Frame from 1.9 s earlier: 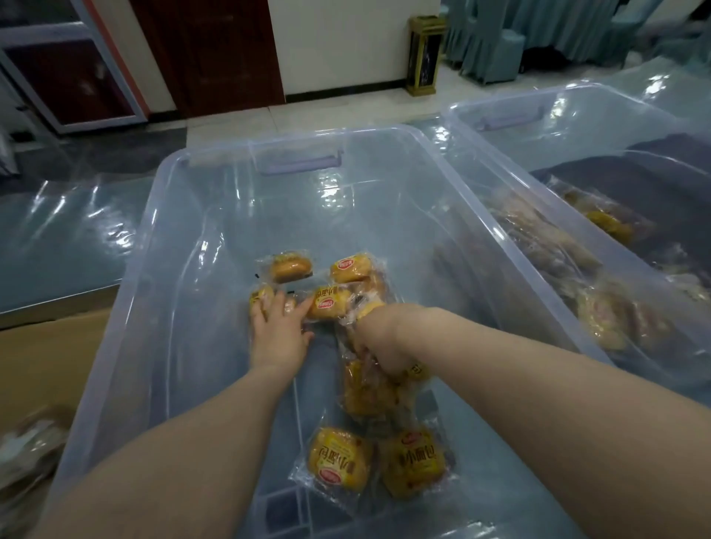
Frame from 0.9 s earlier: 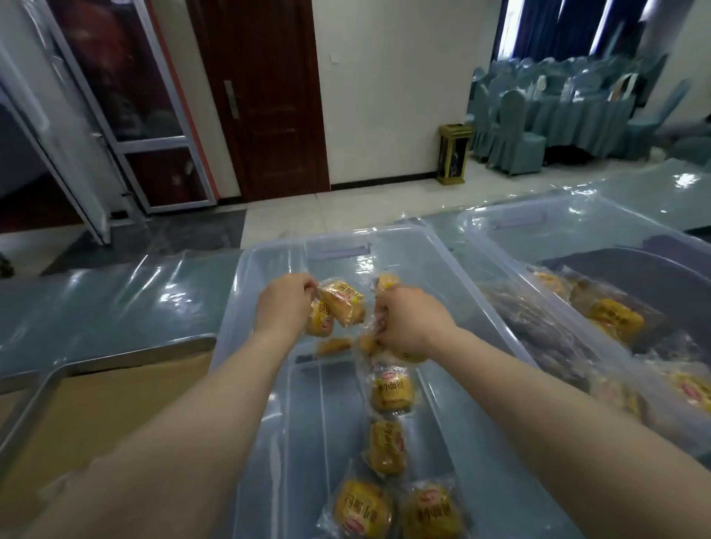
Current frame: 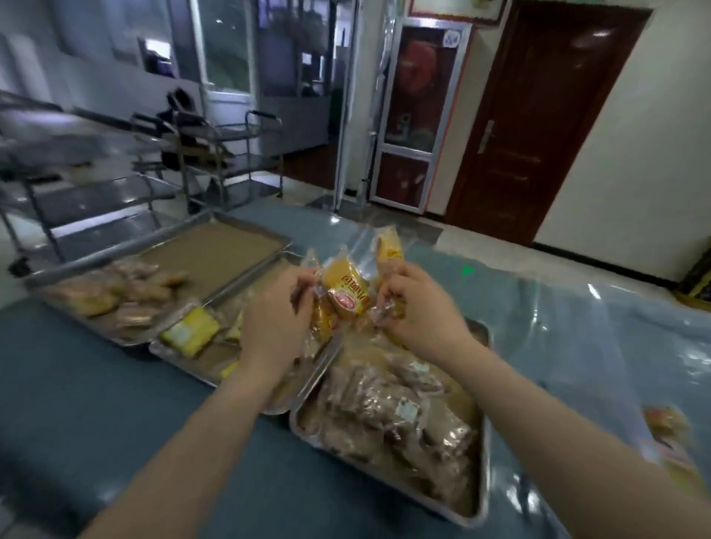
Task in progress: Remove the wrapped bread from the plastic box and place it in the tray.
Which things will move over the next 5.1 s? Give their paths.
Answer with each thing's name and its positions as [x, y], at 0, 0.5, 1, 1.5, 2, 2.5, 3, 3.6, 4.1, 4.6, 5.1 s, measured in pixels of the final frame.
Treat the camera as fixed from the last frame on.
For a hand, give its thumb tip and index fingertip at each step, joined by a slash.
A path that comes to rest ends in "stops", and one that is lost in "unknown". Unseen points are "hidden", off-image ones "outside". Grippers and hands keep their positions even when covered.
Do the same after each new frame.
bunch of wrapped golden buns: [337, 295] [123, 316] [106, 287] [119, 263] [141, 267] [143, 264] [143, 264] [143, 264] hidden hidden hidden
bunch of wrapped golden buns: [386, 283] [184, 311] [162, 296] [166, 281] [187, 288] [193, 284] [193, 284] hidden hidden hidden hidden
left hand: [309, 289]/[319, 284] [57, 298]/[66, 291] [65, 265]/[73, 259] [92, 240]/[97, 235] [109, 295]/[131, 254] [92, 255]/[105, 221] [126, 257]/[151, 241] [192, 238]/[211, 228] [415, 316]/[429, 301] [583, 413]/[605, 405] [699, 447]/[699, 388]
right hand: [373, 320]/[379, 310] [147, 334]/[141, 326] [129, 295]/[131, 285] [110, 264]/[125, 256] [120, 293]/[157, 253] [121, 262]/[151, 247] [152, 261]/[171, 249] [234, 258]/[246, 248] [481, 350]/[479, 329] outside outside/[686, 466]

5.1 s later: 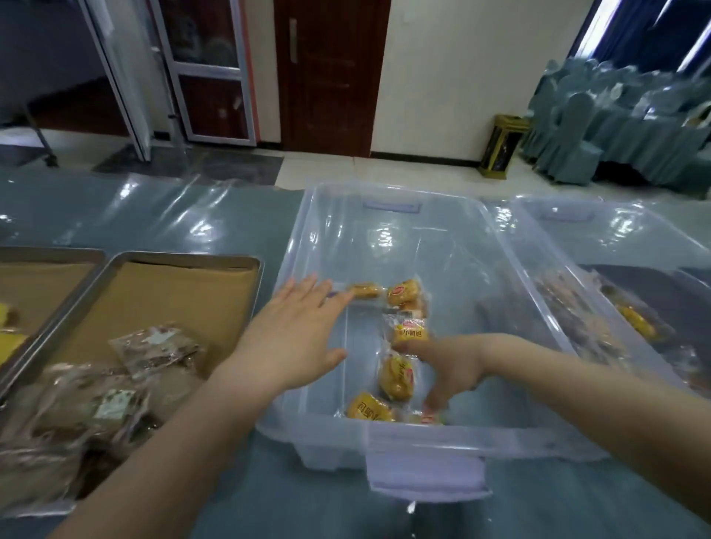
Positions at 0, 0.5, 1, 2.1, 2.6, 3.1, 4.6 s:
handful of wrapped golden buns: [391, 400] [384, 397] [385, 384] [448, 276] [442, 288] [437, 295] outside
handful of wrapped golden buns: [396, 306] [396, 306] [396, 306] [393, 303] [365, 301] [356, 294] outside
left hand: [354, 333]/[357, 273] [345, 334]/[342, 283] [345, 334]/[342, 289] [400, 328]/[408, 282] [398, 330]/[398, 292] [373, 303]/[383, 291] outside
right hand: [426, 410]/[391, 340] [420, 447]/[351, 431] [390, 398]/[352, 386] [432, 294]/[413, 286] [430, 306]/[417, 298] [432, 317]/[416, 307] outside

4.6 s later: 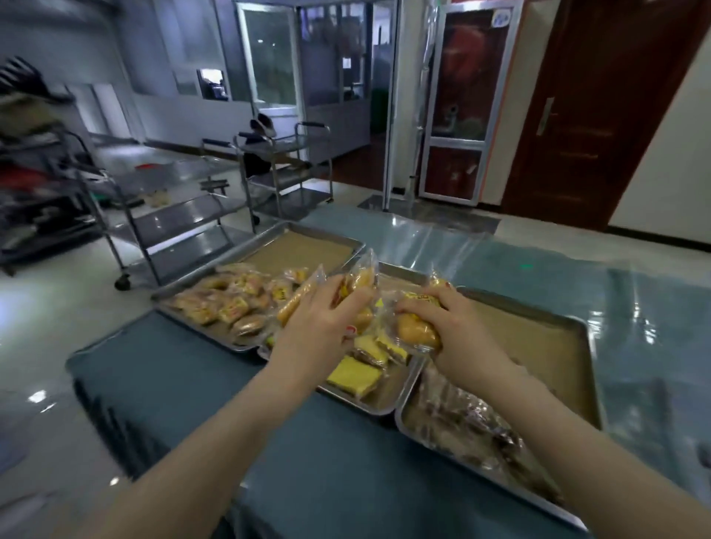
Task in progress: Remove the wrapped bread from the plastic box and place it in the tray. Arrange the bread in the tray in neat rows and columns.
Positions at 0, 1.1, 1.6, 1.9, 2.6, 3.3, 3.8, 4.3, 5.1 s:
handful of wrapped golden buns: [420, 317] [243, 303] [253, 299] [250, 302] [250, 302] hidden hidden hidden hidden
handful of wrapped golden buns: [333, 296] [219, 292] [225, 295] [223, 298] [223, 298] hidden hidden hidden hidden
left hand: [340, 342]/[369, 298] [203, 313]/[216, 281] [214, 312]/[221, 272] [204, 291]/[206, 258] [251, 313]/[265, 280] [447, 274]/[463, 255] outside outside outside
right hand: [421, 343]/[390, 302] [230, 324]/[230, 288] [234, 317]/[241, 280] [214, 302]/[219, 276] [287, 329]/[289, 306] [507, 321]/[500, 302] outside outside outside

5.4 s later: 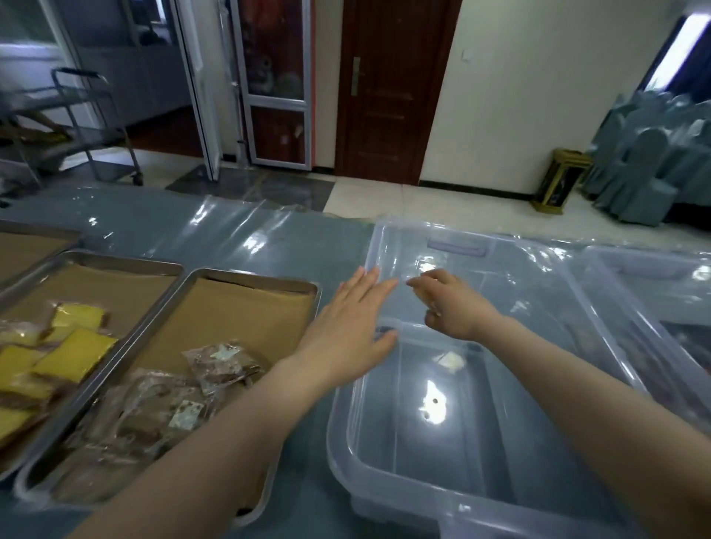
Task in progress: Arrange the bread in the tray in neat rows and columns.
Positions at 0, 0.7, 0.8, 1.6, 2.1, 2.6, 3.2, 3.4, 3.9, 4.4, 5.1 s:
single wrapped golden bun: [383, 358] outside outside outside outside outside outside outside hidden hidden hidden
wrapped yellow toast with a dark spot: [77, 319] [77, 319] [77, 319] [77, 319] [77, 319] [77, 319] [77, 319] [71, 317] [103, 328] [84, 301] [85, 275]
wrapped yellow toast slice: [76, 355] [76, 355] [76, 355] [76, 355] [76, 355] [76, 355] [76, 355] [85, 334] [121, 307] [127, 291] [125, 280]
left hand: [399, 324]/[398, 269] outside outside outside outside outside outside outside/[16, 304] [75, 299]/[71, 298] [70, 304]/[92, 288] [91, 274]/[92, 253]
right hand: [429, 314]/[409, 280] outside outside outside outside outside [39, 352]/[73, 340] [48, 340]/[85, 324] [83, 315]/[110, 292] [103, 303]/[123, 282] [97, 286]/[116, 269]

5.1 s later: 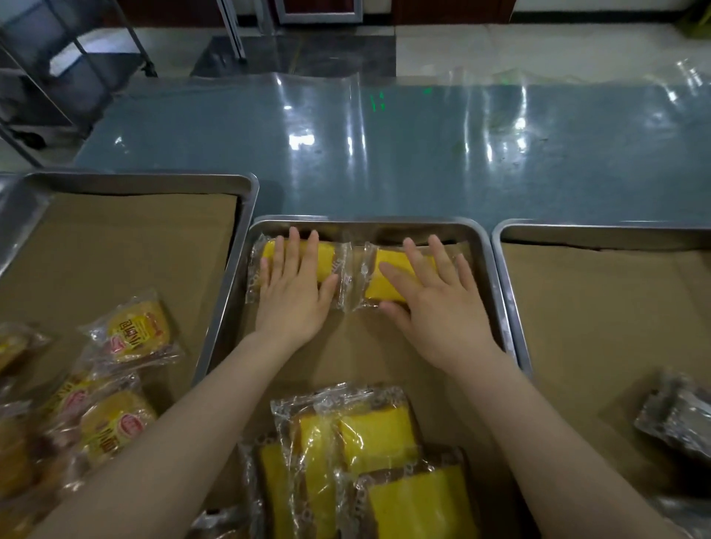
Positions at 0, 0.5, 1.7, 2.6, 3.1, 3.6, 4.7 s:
wrapped yellow toast slice: [317, 467] [317, 467] [293, 354] [303, 336] stops
wrapped yellow toast slice: [377, 438] [377, 438] [419, 363] [416, 344] stops
wrapped yellow toast slice: [272, 483] [272, 483] [272, 483] [272, 483] [272, 483] [297, 494] [293, 428]
wrapped yellow toast slice: hidden hidden [428, 500] [428, 500] [428, 500] [425, 479] [432, 441]
left hand: [334, 270]/[312, 227] [345, 304]/[337, 259] [267, 377]/[228, 326] [346, 342]/[311, 295] [330, 382]/[325, 325] [313, 487]/[270, 412] [357, 457]/[321, 387]
right hand: [380, 298]/[380, 256] [368, 322]/[370, 271] [436, 379]/[473, 324] [366, 363]/[372, 310] [385, 366]/[387, 318] [406, 511]/[419, 440] [377, 485]/[385, 407]

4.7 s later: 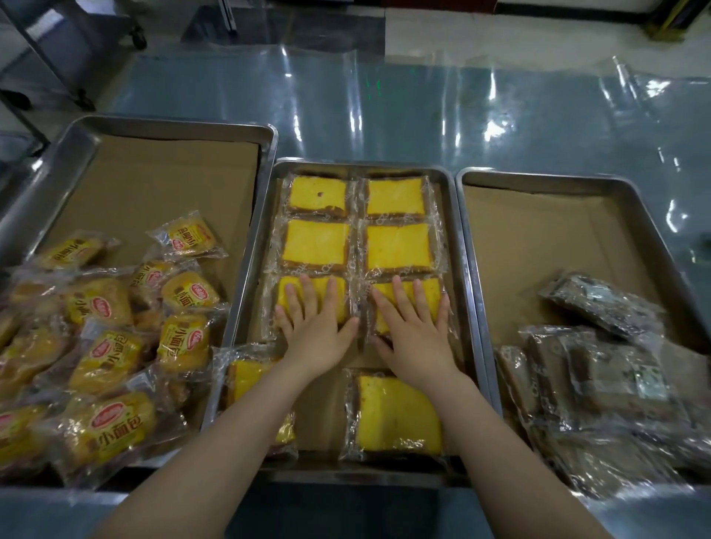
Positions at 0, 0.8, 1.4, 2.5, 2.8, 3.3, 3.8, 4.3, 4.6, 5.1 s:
wrapped yellow toast slice: [258, 400] [262, 401] [292, 351] [308, 385] stops
wrapped yellow toast slice: [398, 416] [404, 398] [420, 385] [419, 393] stops
wrapped brown bread slice: [605, 306] [605, 306] [605, 306] [605, 306] [605, 306] [605, 306] [594, 298] [590, 271] [601, 258] [605, 253]
wrapped brown bread slice: [617, 378] [617, 378] [617, 378] [617, 378] [617, 378] [617, 378] [607, 382] [636, 395] [655, 318] [552, 289]
left hand: [357, 315]/[332, 272] [266, 414]/[240, 345] [254, 390]/[273, 357] [354, 462]/[340, 390] [350, 460]/[332, 386] [494, 393]/[474, 340] [547, 363]/[511, 333] [604, 382]/[576, 354] [590, 310]/[615, 303] [499, 326]/[526, 281]
right hand: [370, 331]/[377, 281] [401, 429]/[396, 364] [421, 419]/[390, 375] [398, 418]/[406, 366] [417, 430]/[421, 384] [646, 368]/[635, 343] [635, 319]/[619, 297] [608, 299]/[607, 259] [615, 294]/[592, 270] [606, 282]/[602, 272]

